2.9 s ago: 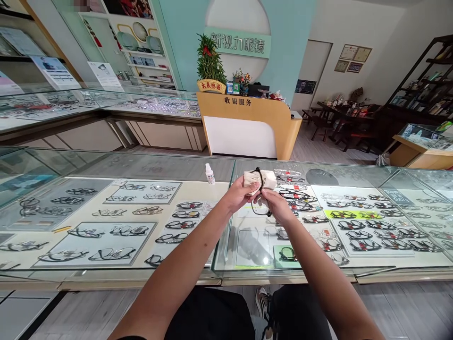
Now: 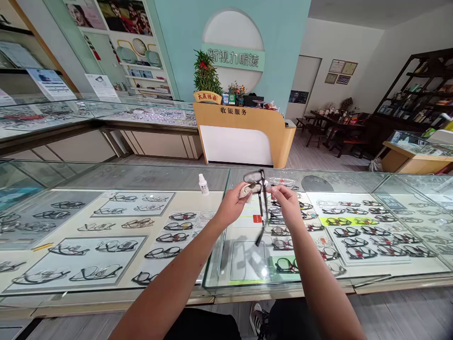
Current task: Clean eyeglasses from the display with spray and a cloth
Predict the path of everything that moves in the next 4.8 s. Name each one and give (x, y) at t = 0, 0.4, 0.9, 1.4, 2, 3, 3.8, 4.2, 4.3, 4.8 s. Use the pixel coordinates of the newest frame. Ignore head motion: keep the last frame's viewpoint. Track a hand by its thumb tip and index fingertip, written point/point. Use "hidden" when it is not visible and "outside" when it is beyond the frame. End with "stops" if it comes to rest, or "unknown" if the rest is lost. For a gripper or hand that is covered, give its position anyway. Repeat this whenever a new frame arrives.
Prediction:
black-framed eyeglasses: (261, 194) (264, 196) (262, 187) (264, 184) (259, 189) (258, 189) (266, 181) (275, 188) (273, 202) (254, 207)
cream cleaning cloth: (251, 189) (253, 205) (258, 199) (256, 195) (253, 199) (255, 201) (250, 197) (250, 201) (251, 204) (256, 218)
left hand: (251, 192)/(254, 186) (262, 208)/(261, 210) (256, 196)/(259, 196) (252, 190)/(256, 193) (255, 194)/(260, 198) (261, 200)/(265, 193) (250, 191)/(254, 194) (245, 188)/(251, 195) (245, 189)/(251, 197) (249, 201)/(252, 208)
right hand: (271, 188)/(267, 194) (265, 195)/(261, 196) (264, 185)/(260, 187) (268, 180)/(265, 183) (262, 186)/(259, 189) (262, 187)/(258, 190) (272, 183)/(269, 184) (292, 192)/(288, 190) (289, 200)/(284, 201) (267, 203)/(253, 203)

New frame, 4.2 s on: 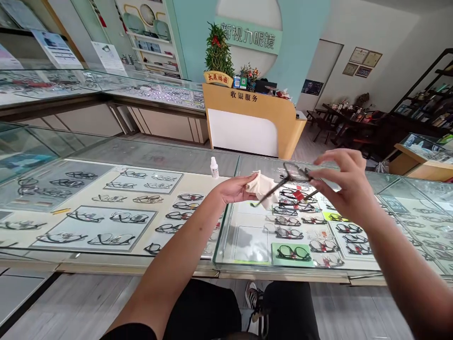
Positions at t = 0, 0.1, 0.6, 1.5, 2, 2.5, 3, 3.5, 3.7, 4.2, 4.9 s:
black-framed eyeglasses: (294, 177) (289, 190) (269, 194) (276, 176) (279, 175) (279, 176) (277, 176) (296, 166) (303, 160) (262, 189) (267, 189)
cream cleaning cloth: (263, 188) (264, 191) (269, 204) (270, 189) (273, 186) (273, 187) (269, 186) (259, 175) (262, 180) (260, 182) (262, 174)
left hand: (258, 174)/(264, 182) (259, 175)/(264, 184) (264, 187)/(265, 195) (277, 188)/(275, 184) (278, 191)/(278, 185) (275, 186)/(276, 185) (278, 185)/(273, 187) (257, 167)/(260, 174) (256, 167)/(261, 174) (265, 178)/(267, 181) (264, 173)/(263, 176)
right hand: (312, 182)/(307, 180) (307, 190)/(301, 190) (283, 190)/(268, 190) (277, 178)/(269, 177) (282, 175)/(272, 174) (281, 176)/(273, 176) (279, 178)/(276, 181) (297, 171)/(292, 175) (299, 172)/(293, 172) (272, 189)/(262, 188) (270, 185)/(266, 190)

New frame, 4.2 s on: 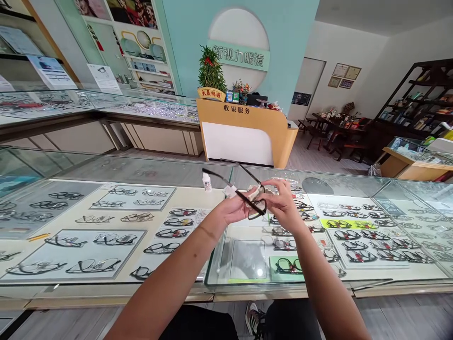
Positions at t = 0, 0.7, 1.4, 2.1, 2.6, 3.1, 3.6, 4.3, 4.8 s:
black-framed eyeglasses: (255, 200) (260, 200) (262, 200) (261, 199) (269, 187) (276, 182) (279, 181) (283, 188) (280, 188)
cream cleaning cloth: (253, 194) (255, 185) (254, 186) (254, 187) (236, 180) hidden hidden hidden (244, 205)
right hand: (265, 200)/(254, 200) (262, 196)/(259, 201) (263, 196)/(260, 201) (263, 196)/(262, 200) (275, 185)/(270, 188) (281, 181)/(275, 182) (285, 180)/(279, 180) (306, 176)/(307, 167) (307, 182)/(299, 175)

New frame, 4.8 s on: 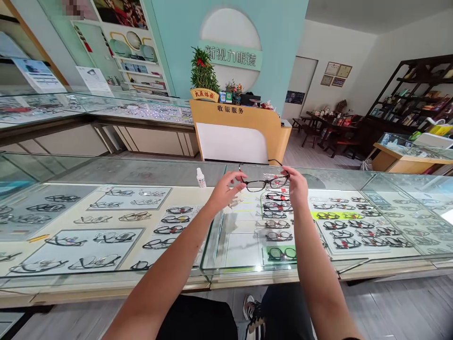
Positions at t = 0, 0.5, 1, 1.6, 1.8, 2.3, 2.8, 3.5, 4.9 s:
black-framed eyeglasses: (266, 183) (284, 144) hidden hidden hidden hidden hidden (322, 66) (247, 184)
left hand: (247, 185)/(247, 180) (202, 104)/(229, 114) unknown
right hand: (291, 177)/(284, 171) (373, 140)/(343, 132) unknown

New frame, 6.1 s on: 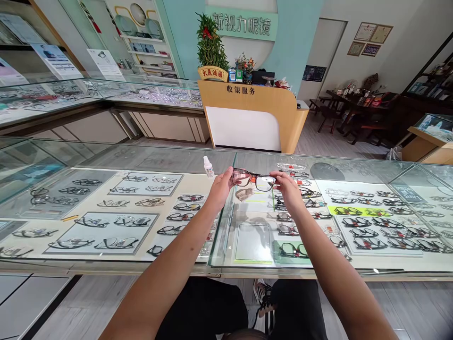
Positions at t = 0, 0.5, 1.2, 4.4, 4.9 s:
black-framed eyeglasses: (253, 179) (257, 188) (260, 182) (286, 217) (286, 217)
dark eyeglasses with red tag: hidden hidden hidden (317, 201) (254, 177)
left hand: (233, 165)/(243, 174) (246, 174)/(255, 180) (261, 187)/(258, 187) (298, 199)/(291, 197) (253, 175)/(248, 180)
right hand: (277, 176)/(270, 175) (258, 192)/(258, 187) (261, 186)/(264, 181) unknown

